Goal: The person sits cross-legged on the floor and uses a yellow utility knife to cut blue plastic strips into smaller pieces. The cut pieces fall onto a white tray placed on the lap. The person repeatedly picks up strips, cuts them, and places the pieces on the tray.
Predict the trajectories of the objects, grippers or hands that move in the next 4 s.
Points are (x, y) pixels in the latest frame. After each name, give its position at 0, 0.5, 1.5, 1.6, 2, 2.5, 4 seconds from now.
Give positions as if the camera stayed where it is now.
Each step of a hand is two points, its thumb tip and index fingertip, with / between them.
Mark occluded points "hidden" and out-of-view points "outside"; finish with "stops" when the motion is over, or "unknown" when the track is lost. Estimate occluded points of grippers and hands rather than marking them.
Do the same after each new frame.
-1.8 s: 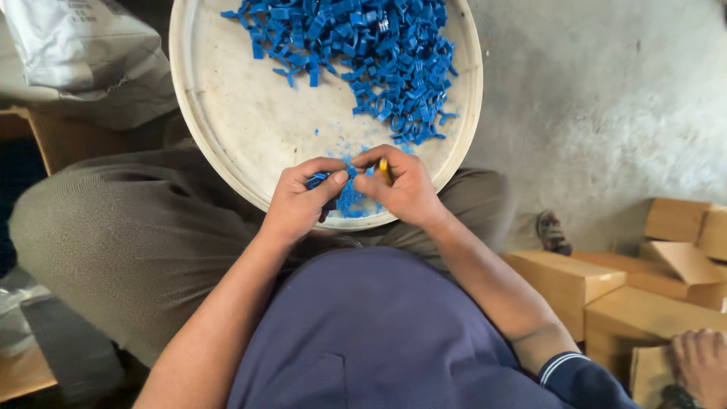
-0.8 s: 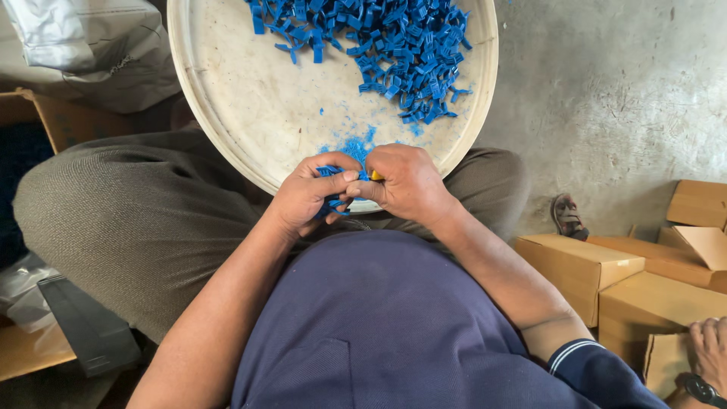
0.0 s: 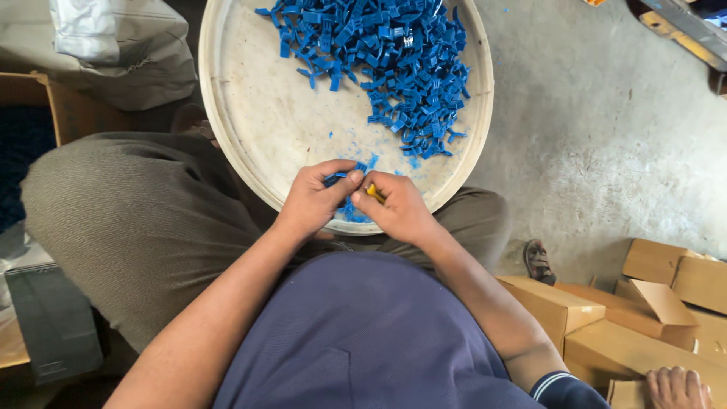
yellow utility knife: (374, 192) (388, 184) (388, 194) (388, 192) (387, 195) (388, 195) (381, 178)
handful of blue plastic pieces: (343, 178) (353, 194) (353, 198) (351, 198) (349, 197) (349, 194) (343, 176)
left hand: (359, 176)/(364, 172) (370, 196)/(372, 204) (370, 203)/(376, 206) (369, 201)/(374, 204) (369, 199)/(374, 202) (368, 196)/(374, 199) (363, 178)/(365, 172)
right hand: (355, 196)/(366, 202) (362, 215)/(391, 184) (359, 213)/(392, 199) (361, 212)/(391, 197) (360, 212)/(393, 200) (361, 205)/(395, 202) (352, 201)/(380, 180)

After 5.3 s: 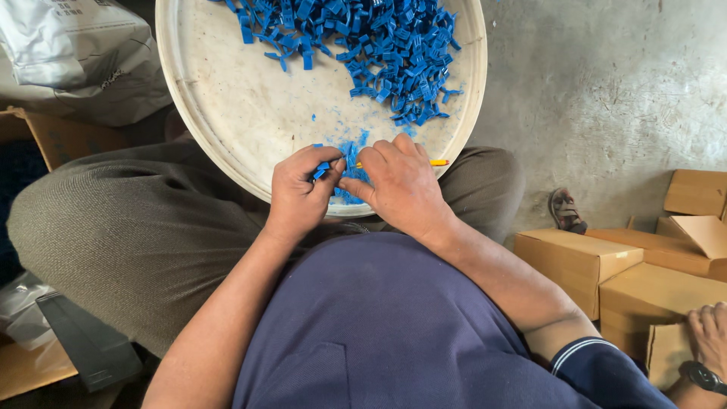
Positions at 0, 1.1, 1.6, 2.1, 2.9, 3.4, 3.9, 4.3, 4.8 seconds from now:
yellow utility knife: (398, 164) (391, 165) (395, 161) (393, 173) (276, 243) (355, 164) (430, 171) (368, 147) (394, 143)
handful of blue plastic pieces: (325, 170) (267, 164) outside outside (225, 255) (185, 266) outside hidden hidden
left hand: (340, 166)/(341, 159) (267, 144)/(267, 137) outside outside (235, 228)/(246, 233) (183, 237)/(201, 242) outside outside (157, 245)/(89, 203)
right hand: (343, 187)/(363, 167) (368, 172)/(379, 163) (377, 162)/(379, 164) (376, 179)/(378, 176) (244, 267)/(243, 251) (325, 178)/(323, 164) (412, 145)/(409, 143) (360, 153)/(347, 135) (374, 143)/(364, 132)

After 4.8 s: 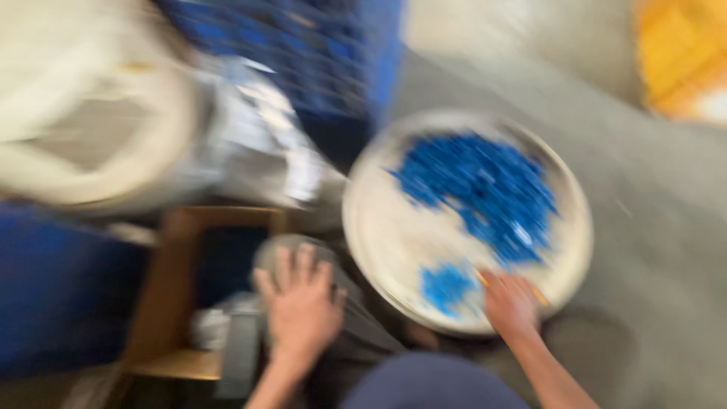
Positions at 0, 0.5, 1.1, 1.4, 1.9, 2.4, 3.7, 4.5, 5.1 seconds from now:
yellow utility knife: (509, 289) (515, 298) (516, 304) (540, 272) (563, 332) (536, 311) (549, 297) (518, 296) (519, 282)
round white tray: (468, 223) (466, 212) (470, 227) (504, 169) (524, 179) (492, 195) (517, 225) (511, 223) (524, 211)
left hand: (338, 295)/(322, 261) (401, 278)/(384, 249) (421, 217)/(404, 200) (379, 263)/(364, 252) (335, 259)/(327, 259) (311, 249)/(312, 252) (373, 281)/(359, 258) (365, 240)/(351, 219) unknown
right hand: (492, 284)/(484, 273) (493, 292)/(490, 276) (496, 307)/(493, 293) (521, 270)/(518, 258) (535, 323)/(530, 302) (516, 309)/(510, 293) (524, 292)/(521, 280) (510, 299)/(513, 291) (509, 286)/(510, 282)

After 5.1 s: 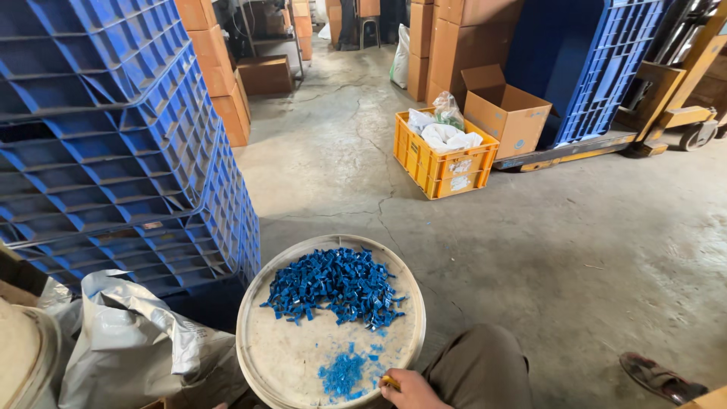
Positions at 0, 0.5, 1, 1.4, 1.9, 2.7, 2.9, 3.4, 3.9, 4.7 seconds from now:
yellow utility knife: (390, 382) (507, 388) outside (366, 389) (366, 385) (370, 389) (368, 383) (345, 376) (358, 378) (358, 378)
round white tray: (331, 326) (330, 328) (330, 328) (306, 340) (310, 347) (318, 360) (319, 349) stops
right hand: (383, 390)/(384, 385) (492, 389)/(487, 384) outside (364, 396)/(363, 387) (367, 392)/(364, 381) (370, 388)/(365, 383) (368, 384)/(364, 379) (355, 391)/(342, 372) outside outside

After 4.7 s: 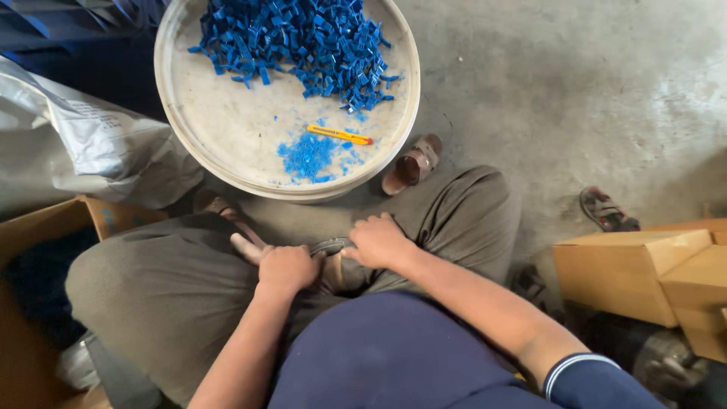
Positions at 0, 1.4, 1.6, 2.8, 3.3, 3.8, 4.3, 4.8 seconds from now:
yellow utility knife: (340, 135) (340, 135) (340, 135) (348, 153) (337, 137) (307, 160) (342, 140) (348, 145)
round white tray: (287, 77) (290, 79) (289, 80) (296, 103) stops
left hand: (326, 252)/(302, 261) (297, 221)/(286, 188) (299, 215)/(283, 191) (324, 171)/(322, 170) (326, 174)/(324, 176) (318, 160)/(330, 172) (325, 166)/(332, 168) (326, 168)/(334, 169)
right hand: (340, 256)/(355, 241) (345, 200)/(350, 180) (343, 201)/(351, 185) (357, 168)/(356, 155) (350, 149)/(354, 144) (332, 173)/(323, 160) (350, 158)/(343, 146) (345, 163)/(342, 153)

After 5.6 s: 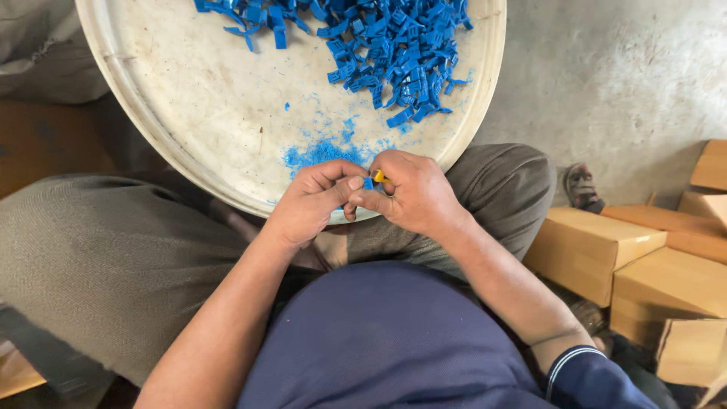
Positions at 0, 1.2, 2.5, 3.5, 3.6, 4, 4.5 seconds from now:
yellow utility knife: (379, 177) (388, 170) (362, 184) (358, 179) (357, 180) (357, 188) (385, 161)
small blue plastic piece: (368, 183) (343, 162) (356, 179) (351, 183) (351, 184) (351, 181) (349, 172)
left hand: (359, 182)/(370, 183) (353, 172)/(358, 162) (344, 173)/(355, 177) (341, 177)/(354, 180) (341, 177)/(354, 180) (339, 175)/(353, 177) (332, 164)/(349, 159)
right hand: (353, 199)/(378, 177) (367, 170)/(378, 177) (339, 197)/(378, 184) (331, 201)/(367, 180) (330, 202)/(367, 181) (329, 197)/(369, 187) (362, 164)/(367, 159)

